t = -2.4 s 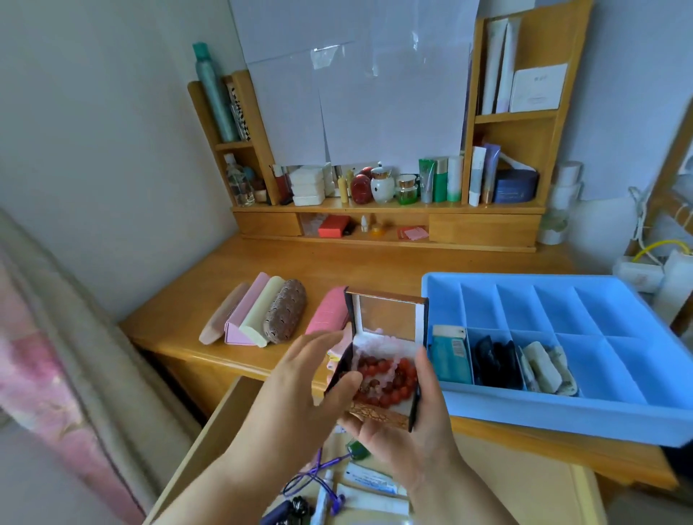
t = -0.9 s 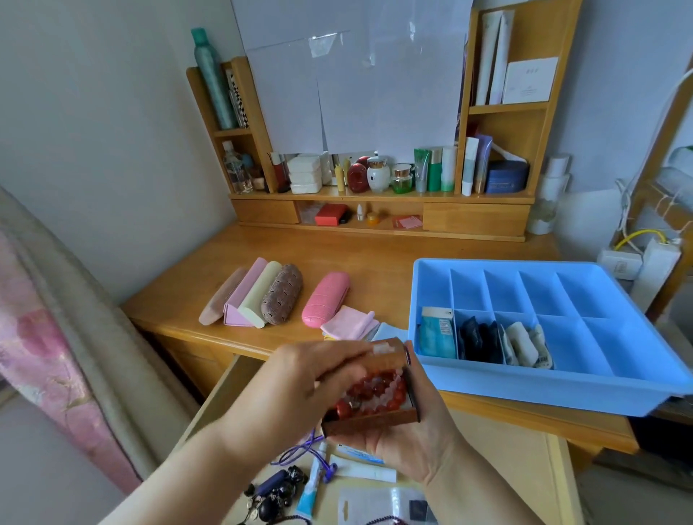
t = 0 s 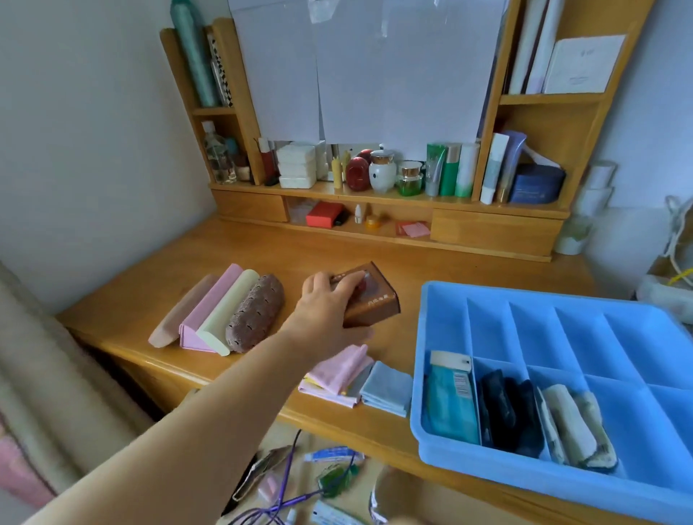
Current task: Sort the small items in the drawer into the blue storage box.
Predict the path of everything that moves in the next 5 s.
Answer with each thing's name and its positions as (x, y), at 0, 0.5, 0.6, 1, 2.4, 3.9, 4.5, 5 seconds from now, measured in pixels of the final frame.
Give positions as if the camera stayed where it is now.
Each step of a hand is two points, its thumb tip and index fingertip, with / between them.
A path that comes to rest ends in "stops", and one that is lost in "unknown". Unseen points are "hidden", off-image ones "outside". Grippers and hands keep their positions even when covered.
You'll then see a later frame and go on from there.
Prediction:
brown jewelry box with window lid: (366, 296) (388, 307) (379, 315) stops
clear bag of floss picks: hidden hidden outside outside (283, 316) hidden hidden (442, 330)
left hand: (372, 329)/(360, 268) (395, 335)/(379, 285) (390, 326)/(373, 284) outside unknown
right hand: (405, 484)/(386, 489) outside outside outside unknown

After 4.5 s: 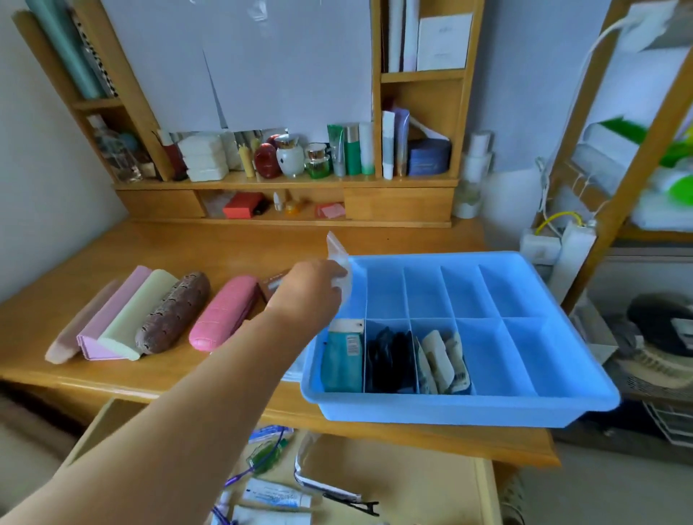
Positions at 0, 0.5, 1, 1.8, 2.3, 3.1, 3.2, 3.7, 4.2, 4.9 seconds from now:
red bead necklace: outside outside outside outside outside outside outside outside outside (513, 370)

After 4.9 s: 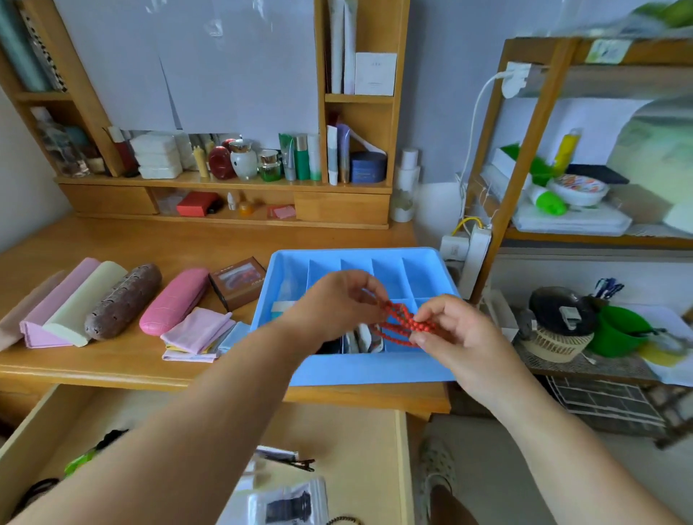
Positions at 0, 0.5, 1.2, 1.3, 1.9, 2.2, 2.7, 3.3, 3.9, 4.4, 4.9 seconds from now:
red bead necklace: (403, 324) (398, 332) (393, 341) stops
dark maroon bead necklace: (344, 520) (344, 520) outside outside (263, 437) (244, 500) (242, 500) (296, 479) (261, 476) (293, 500) (301, 454)
left hand: (383, 318)/(383, 306) (395, 312)/(412, 307) outside/(281, 512) outside/(314, 523) (36, 478)/(37, 474) (127, 460)/(116, 489) (165, 433)/(157, 459) (253, 508)/outside (113, 477)/(113, 502) (257, 461)/(229, 489) (229, 485)/(238, 502)
right hand: (414, 334)/(413, 326) (382, 354)/(397, 352) (334, 522)/outside outside (382, 412)/(376, 414) (331, 425)/(338, 452) (303, 455)/(299, 484) (288, 435)/(266, 444) (343, 426)/(337, 448) (299, 455)/(306, 488) (324, 420)/(311, 409)

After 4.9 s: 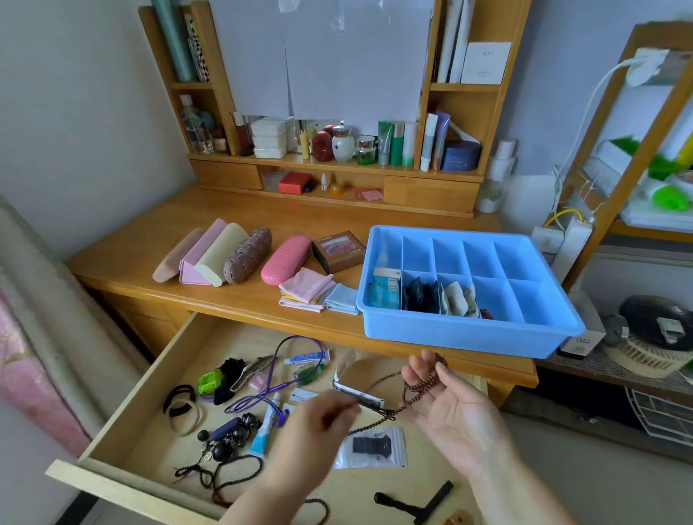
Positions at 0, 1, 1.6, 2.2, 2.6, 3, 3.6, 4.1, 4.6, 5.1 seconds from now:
dark maroon bead necklace: (403, 392) (411, 381) (465, 322) (480, 316) (487, 314) stops
black strap pieces: (417, 503) (417, 503) (417, 503) (417, 503) (417, 503) (417, 503) (378, 493) (551, 286) hidden hidden
left hand: (347, 402)/(356, 415) (386, 377)/(384, 359) (447, 323)/(445, 309) (493, 298)/(494, 300) (442, 376)/(451, 377) (313, 481)/(326, 474) (276, 460)/(286, 451) (275, 478)/(292, 456) (275, 461)/(287, 450) (222, 450)/(233, 436)
right hand: (429, 365)/(417, 354) (435, 396)/(420, 358) (491, 344)/(498, 343) (489, 323)/(499, 332) (465, 469)/(468, 472) (447, 488)/(431, 478) (407, 485)/(391, 472) (554, 296)/(545, 282) (519, 305)/(524, 297) (336, 509)/(320, 494)

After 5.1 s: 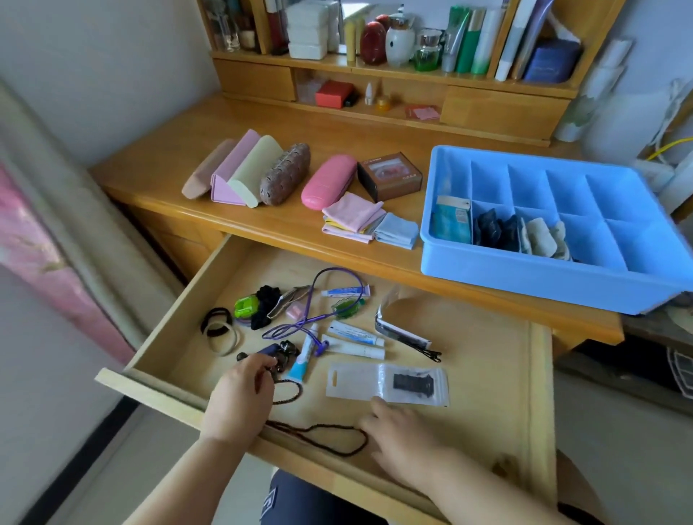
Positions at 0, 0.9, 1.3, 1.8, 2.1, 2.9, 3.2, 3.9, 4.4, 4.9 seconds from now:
dark bead necklace with red accent: (309, 431) (382, 396) (385, 353) (419, 380) (414, 389) (430, 401) (433, 359) (446, 380) (473, 358) (583, 284)
left hand: (262, 374)/(273, 362) (383, 404)/(400, 384) (284, 335)/(294, 328) (413, 371)/(403, 383) (427, 322)/(415, 342) (469, 353)/(451, 371) (366, 330)/(373, 347) (484, 389)/(491, 365) (473, 367)/(465, 343) (433, 356)/(430, 351)
right hand: (375, 438)/(358, 422) (398, 373)/(398, 394) (490, 364)/(489, 362) (497, 332)/(493, 349) (473, 361)/(469, 382) (474, 352)/(473, 395) (515, 339)/(512, 360) (474, 372)/(452, 366) (522, 357)/(513, 344) (623, 261)/(619, 264)

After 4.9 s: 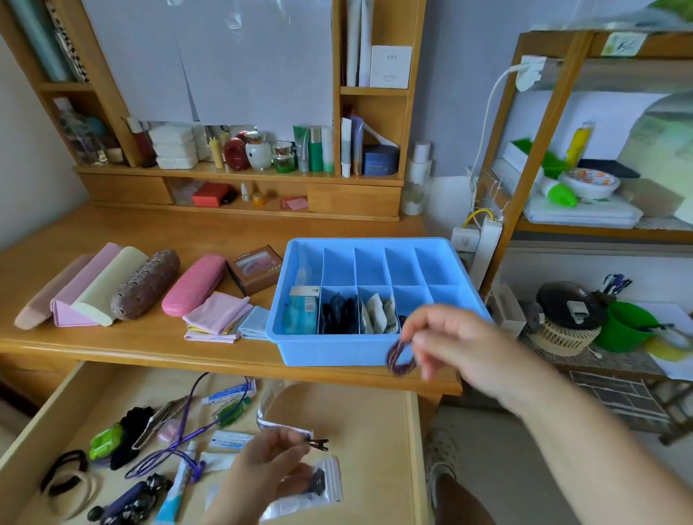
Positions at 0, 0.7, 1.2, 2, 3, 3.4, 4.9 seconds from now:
dark bead necklace with red accent: (402, 356) (410, 335) (413, 325) (413, 325) (413, 325) (413, 325) hidden
clear pouch with black watch band: (305, 485) (305, 485) (285, 491) (314, 495) (439, 265) hidden hidden
navy keychain with black beads: (130, 502) (130, 502) (130, 502) (130, 502) (130, 502) (130, 502) (250, 512)
left hand: (303, 454)/(299, 449) (222, 517)/(229, 509) (280, 490)/(286, 454) (289, 473)/(298, 461) unknown
right hand: (412, 337)/(399, 345) (404, 319)/(423, 334) (314, 491)/(307, 477) (311, 477)/(324, 502) (450, 250)/(447, 255) (438, 269)/(434, 279) (261, 520)/(254, 513)

